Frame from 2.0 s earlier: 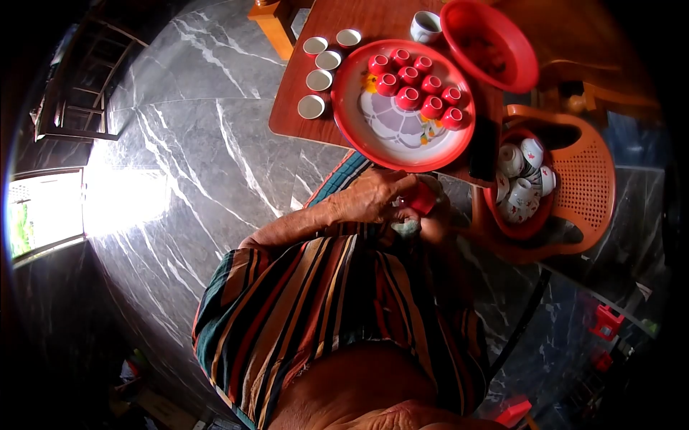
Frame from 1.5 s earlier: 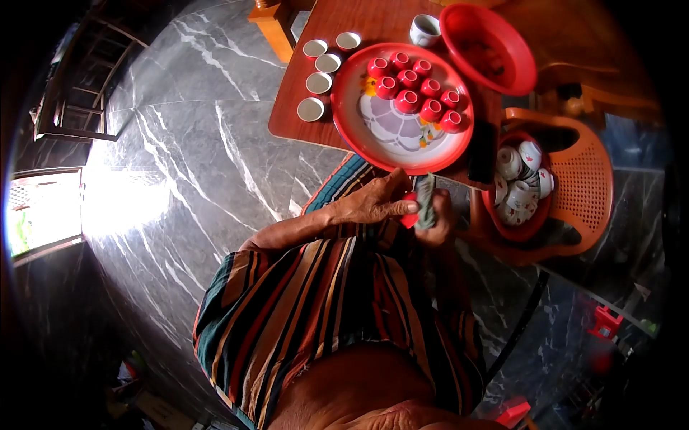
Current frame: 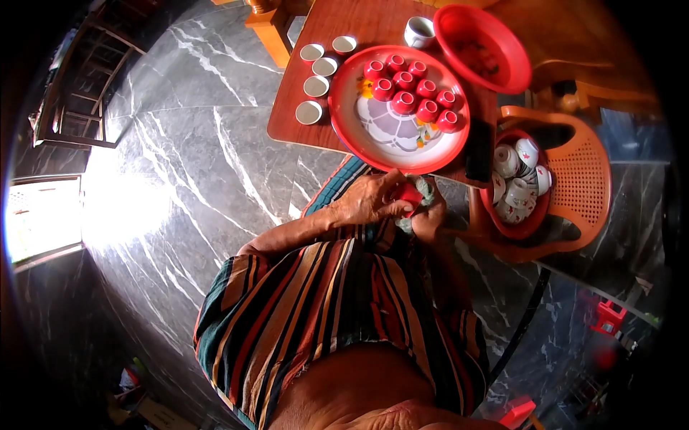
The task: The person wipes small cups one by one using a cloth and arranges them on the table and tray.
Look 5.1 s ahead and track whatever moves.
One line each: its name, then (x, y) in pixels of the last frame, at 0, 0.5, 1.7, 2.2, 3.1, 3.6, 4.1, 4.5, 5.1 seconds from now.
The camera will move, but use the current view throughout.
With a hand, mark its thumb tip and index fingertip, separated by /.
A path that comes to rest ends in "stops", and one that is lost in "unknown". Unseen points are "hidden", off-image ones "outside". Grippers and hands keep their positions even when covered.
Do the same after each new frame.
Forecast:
small red cup with white interior: (408, 199) (420, 199) (406, 203) (418, 199) (414, 196) (405, 181) (396, 187) (395, 189) (402, 182)
green and white cloth: (422, 198) (430, 202) (420, 196) (406, 232) (405, 228) (422, 195) (410, 206) (415, 187) (427, 184)
left hand: (408, 208)/(410, 182) (412, 211)/(407, 181) (410, 203)/(405, 185) (404, 220)/(418, 185) (405, 213)/(415, 177) (409, 183)/(411, 174) (396, 162)/(399, 192) (398, 166)/(405, 178) (400, 175)/(406, 172)
right hand: (405, 196)/(411, 180) (421, 191)/(417, 183) (414, 198)/(416, 181) (418, 185)/(409, 180) (413, 184)/(415, 173) (416, 196)/(419, 176) (393, 202)/(398, 186) (399, 180)/(404, 175) (412, 179)/(415, 173)

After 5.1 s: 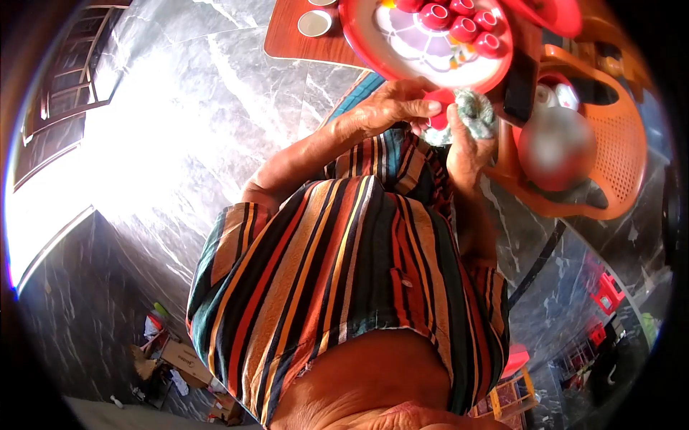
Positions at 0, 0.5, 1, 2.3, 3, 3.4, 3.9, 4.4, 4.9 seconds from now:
small red cup with white interior: (438, 109) (432, 98) (446, 104) (446, 119) (462, 105) (447, 116) (444, 116) (456, 124) outside
green and white cloth: (469, 115) (487, 110) (485, 92) (469, 116) (489, 112) (475, 105) (457, 132) (478, 103) (456, 125)
left hand: (440, 100)/(443, 97) (424, 84)/(436, 98) (436, 75)/(446, 105) (433, 131)/(460, 96) (452, 128)/(446, 85) (430, 130)/(447, 90) (435, 89)/(444, 107) (442, 140)/(447, 95) outside
right hand: (452, 107)/(453, 100) (479, 121)/(473, 95) (463, 88)/(474, 71) (475, 100)/(464, 86) (484, 118)/(486, 88) (456, 105)/(470, 84) (456, 103)/(434, 95) (469, 101)/(457, 88) (457, 132)/(465, 109)

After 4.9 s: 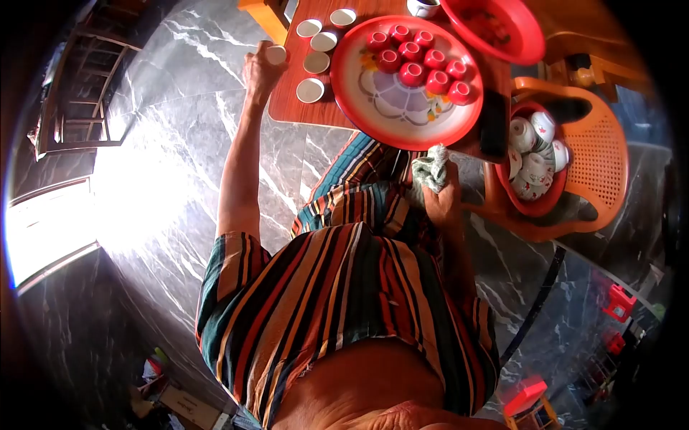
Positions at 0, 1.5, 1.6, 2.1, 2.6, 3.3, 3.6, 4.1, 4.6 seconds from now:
small red cup with white interior: (276, 57) (300, 51) stops
small red cup with white interior: (389, 61) (396, 74) (409, 100) (419, 165) (439, 164) (422, 180) (426, 173) (430, 164) (433, 163)
green and white cloth: (431, 171) (461, 170) (466, 154) (428, 167) (429, 195) (439, 171) (439, 174) (448, 173) (442, 177)
left hand: (287, 60)/(272, 47) (391, 64)/(393, 74) (398, 81)/(403, 103) (426, 141)/(424, 150) (433, 182)/(440, 146) (426, 156)/(429, 160) (431, 179)/(428, 156) (420, 143)/(424, 155) (430, 178)/(428, 154)
right hand: (431, 177)/(438, 156) (481, 179)/(482, 162) (475, 169)/(482, 147) (424, 156)/(437, 130) (441, 163)/(426, 148) (418, 173)/(437, 154) (421, 167)/(435, 153) (454, 175)/(441, 147) (431, 163)/(436, 141)

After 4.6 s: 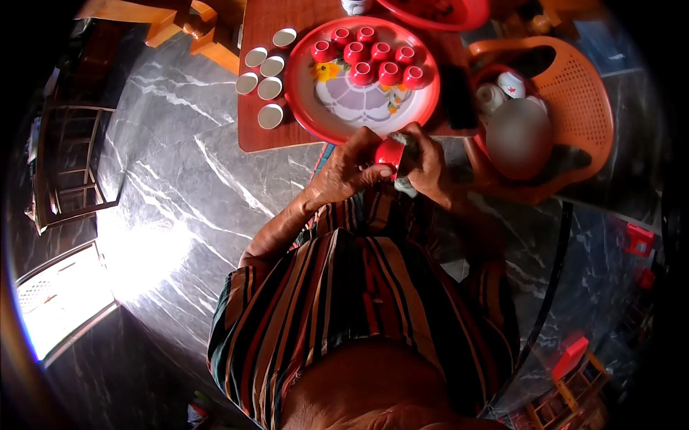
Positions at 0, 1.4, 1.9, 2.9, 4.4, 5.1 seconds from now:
small red cup with white interior: (390, 157) (400, 165) (386, 172) (382, 187) (395, 167) (389, 162)
green and white cloth: (406, 167) (408, 210) (400, 164) (391, 165) (406, 208) (394, 197)
left hand: (391, 172)/(385, 148) (394, 189)/(393, 147) (394, 192)/(387, 156) (384, 167)/(383, 172) (389, 188)/(395, 151) (390, 180)/(377, 157)
right hand: (391, 156)/(391, 133) (401, 163)/(389, 153) (392, 175)/(393, 151) (385, 174)/(390, 152) (410, 160)/(378, 163) (384, 162)/(387, 145)

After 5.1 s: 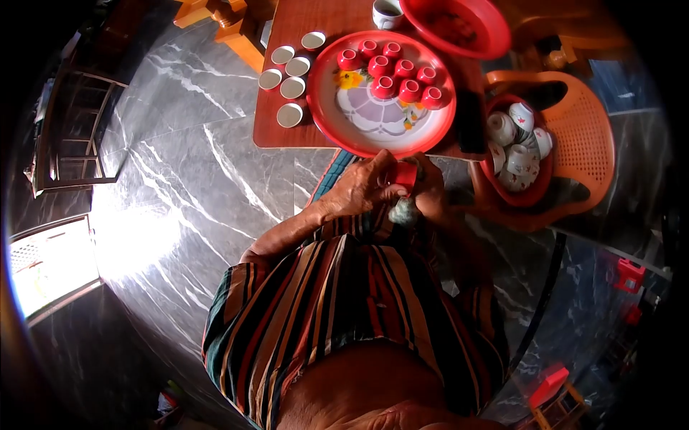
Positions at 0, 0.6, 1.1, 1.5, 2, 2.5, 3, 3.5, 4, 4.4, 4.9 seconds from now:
small red cup with white interior: (403, 175) (396, 189) (401, 174) (400, 176) (398, 173) (400, 178) (397, 171) (393, 170) (391, 177) (404, 172) (389, 184)
green and white cloth: (403, 210) (413, 182) (399, 213) (408, 204) (401, 206) (406, 208) (400, 202) (404, 212) (406, 196) (407, 212) (399, 179)
left hand: (404, 192)/(393, 169) (397, 183)/(395, 175) (397, 197)/(395, 161) (400, 195)/(393, 162) (398, 189)/(393, 164) (395, 184)/(391, 161) (399, 186)/(393, 162) (394, 178)/(387, 161) (393, 181)/(388, 169) (399, 193)/(397, 155) (395, 194)/(399, 171)
right hand: (397, 175)/(402, 159) (412, 183)/(411, 162) (394, 179)/(394, 167) (405, 177)/(405, 164) (391, 175)/(396, 157) (402, 180)/(404, 158) (393, 174)/(396, 152) (401, 187)/(399, 164) (393, 176)/(395, 157) (399, 179)/(394, 166) (402, 188)/(405, 171)

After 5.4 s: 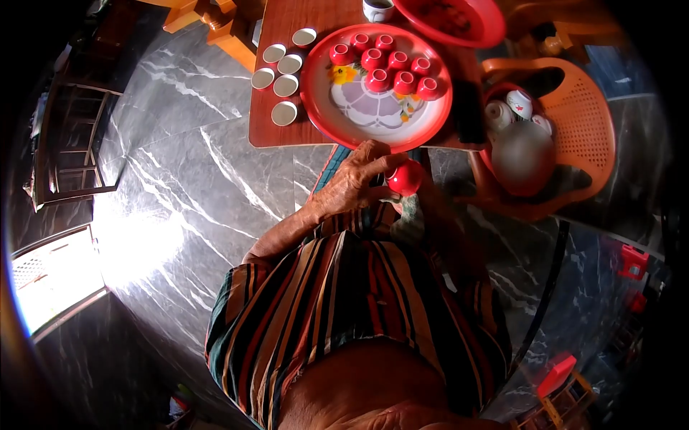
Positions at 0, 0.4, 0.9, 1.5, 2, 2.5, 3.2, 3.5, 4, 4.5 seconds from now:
small red cup with white interior: (405, 177) (390, 184) (402, 174) (386, 188) (397, 167) (383, 178) (374, 153) (381, 157) (384, 173) (383, 167)
green and white cloth: (408, 217) (403, 176) (406, 215) (399, 174) (400, 208) (398, 171) (412, 183) (388, 182) (404, 194) (392, 193)
left hand: (395, 196)/(406, 153) (396, 189)/(393, 170) (396, 198)/(397, 155) (387, 169)/(392, 188) (388, 185)/(392, 145) (387, 182)/(392, 163) (367, 156)/(374, 140) (373, 161)/(378, 145) (384, 186)/(388, 155) (375, 154)/(388, 159)
right hand: (399, 178)/(392, 169) (409, 183)/(405, 161) (390, 184)/(387, 163) (392, 182)/(397, 155) (401, 166)/(388, 164) (391, 175)/(395, 153) (407, 166)/(409, 150) (380, 187)/(388, 159) (404, 153)/(397, 154) (383, 191)/(387, 178)

